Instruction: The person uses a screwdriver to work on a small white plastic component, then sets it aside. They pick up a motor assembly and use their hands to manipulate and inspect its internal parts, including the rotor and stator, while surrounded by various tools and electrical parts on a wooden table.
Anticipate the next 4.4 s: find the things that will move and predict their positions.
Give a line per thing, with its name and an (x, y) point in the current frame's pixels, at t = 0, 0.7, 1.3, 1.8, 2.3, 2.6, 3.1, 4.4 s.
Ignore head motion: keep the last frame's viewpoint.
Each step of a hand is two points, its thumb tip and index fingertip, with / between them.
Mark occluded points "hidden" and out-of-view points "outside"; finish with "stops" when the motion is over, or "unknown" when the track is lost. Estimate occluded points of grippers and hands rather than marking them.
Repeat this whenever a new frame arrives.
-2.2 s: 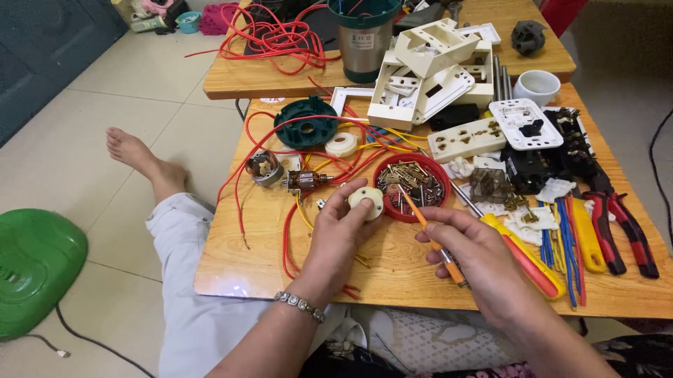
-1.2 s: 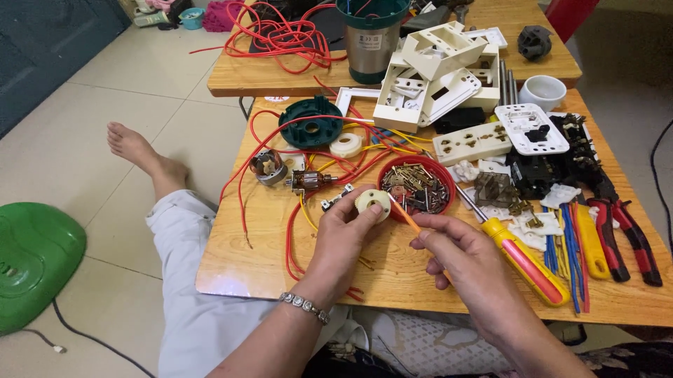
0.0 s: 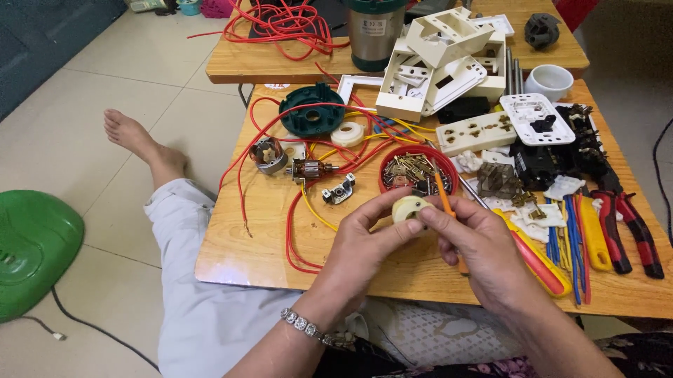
round white plastic component: (412, 213) (408, 213) (405, 212) (405, 213) (407, 214) (406, 219) (403, 215) (376, 197)
thin orange screwdriver: (449, 216) (445, 218) (436, 218) (437, 220) (439, 221) (440, 223) (440, 223) (416, 239)
left hand: (416, 230)/(411, 193) (400, 210)/(408, 204) (395, 209)/(402, 207) (398, 211)/(407, 202) (400, 211)/(407, 204) (403, 216)/(412, 202) (402, 218)/(406, 202) (380, 205)/(378, 185)
right hand: (430, 216)/(422, 208) (427, 213)/(418, 209) (410, 228)/(409, 202) (413, 230)/(408, 205) (413, 232)/(409, 203) (414, 235)/(409, 210) (413, 231)/(415, 198) (409, 244)/(402, 227)

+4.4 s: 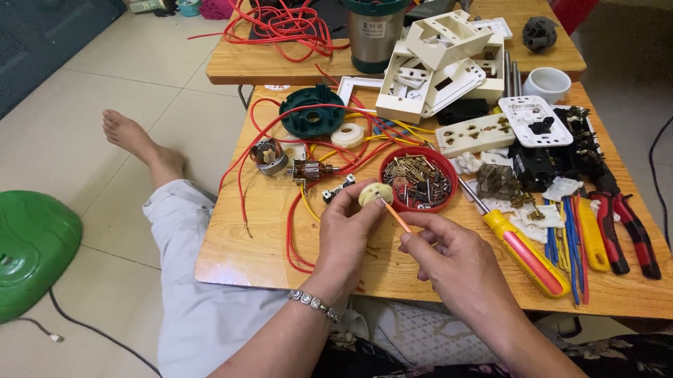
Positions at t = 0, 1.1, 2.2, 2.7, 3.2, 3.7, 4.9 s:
right hand: (408, 243)/(401, 226) (415, 231)/(405, 234) (416, 222)/(392, 221) (401, 237)/(394, 220) (409, 228)/(397, 219) (407, 224)/(396, 214) (413, 223)/(388, 217)

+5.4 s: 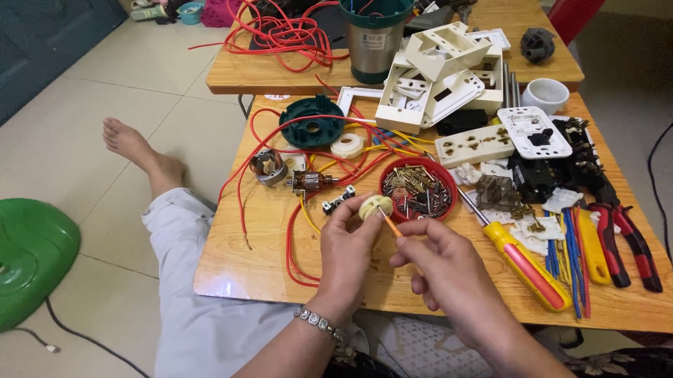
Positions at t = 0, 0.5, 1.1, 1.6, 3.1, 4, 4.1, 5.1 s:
thin orange screwdriver: (409, 246) (415, 260) (405, 246) (417, 260) (418, 262) (428, 254) (429, 257) (438, 248)
right hand: (405, 244)/(399, 236) (408, 234)/(398, 255) (401, 246)/(396, 235) (412, 238)/(405, 249) (416, 236)/(390, 232) (420, 234)/(397, 226) (419, 239)/(405, 234) (426, 243)/(409, 224)

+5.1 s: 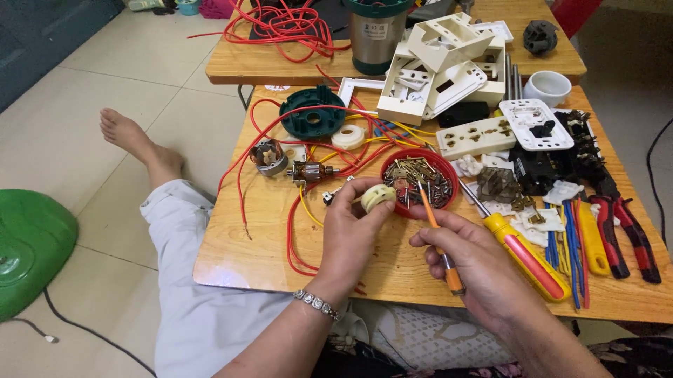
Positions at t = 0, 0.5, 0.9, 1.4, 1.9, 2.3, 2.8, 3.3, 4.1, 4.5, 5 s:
thin orange screwdriver: (440, 237) (417, 240) (414, 237) (410, 233) (418, 245) (419, 243) (418, 250) (410, 245) (423, 252) (412, 241) (426, 252)
right hand: (428, 232)/(411, 214) (409, 242)/(402, 224) (408, 238)/(400, 222) (411, 230)/(396, 224) (411, 218)/(386, 218) (419, 213)/(389, 215) (407, 230)/(393, 219) (404, 226)/(392, 240) (414, 224)/(397, 230) (404, 232)/(392, 248) (415, 219)/(397, 229)

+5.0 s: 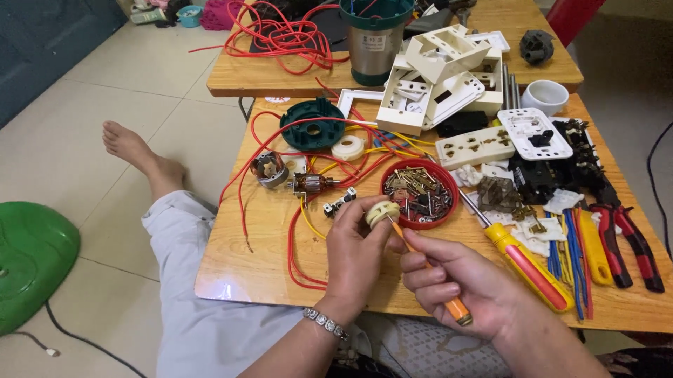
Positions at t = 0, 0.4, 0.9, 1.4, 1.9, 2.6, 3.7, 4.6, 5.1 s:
round white plastic component: (383, 213) (387, 217) (376, 209) (371, 209) (369, 210) (369, 210) (375, 211) stops
thin orange screwdriver: (427, 267) (432, 272) (442, 271) (438, 250) (418, 255) (418, 251) (425, 249) stops
left hand: (388, 223)/(388, 202) (392, 227)/(395, 205) (390, 213)/(381, 197) (382, 216)/(368, 187) (382, 216)/(375, 191) (381, 216)/(377, 194) (387, 218)/(383, 196) stops
right hand: (415, 233)/(397, 243) (418, 233)/(404, 243) (432, 266)/(402, 249) (430, 266)/(417, 243) (409, 266)/(403, 240) (414, 260)/(407, 242) (421, 255)/(408, 243) (415, 257)/(418, 256) (412, 253)/(409, 256)

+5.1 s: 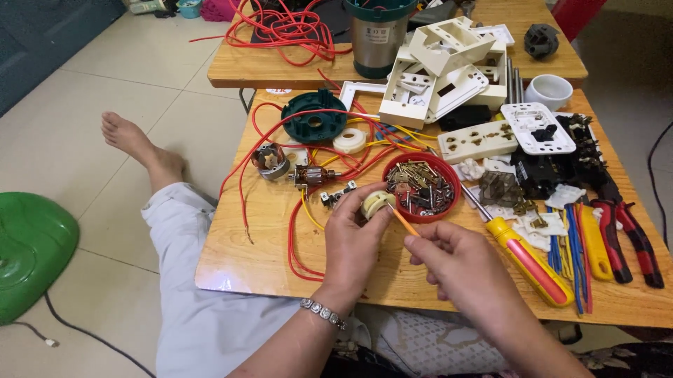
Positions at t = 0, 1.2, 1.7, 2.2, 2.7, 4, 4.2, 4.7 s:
right hand: (412, 244)/(409, 247) (426, 242)/(409, 232) (419, 237)/(402, 226) (417, 234)/(401, 229) (428, 222)/(415, 229) (420, 247)/(403, 224) (424, 244)/(406, 228) (422, 241)/(400, 225)

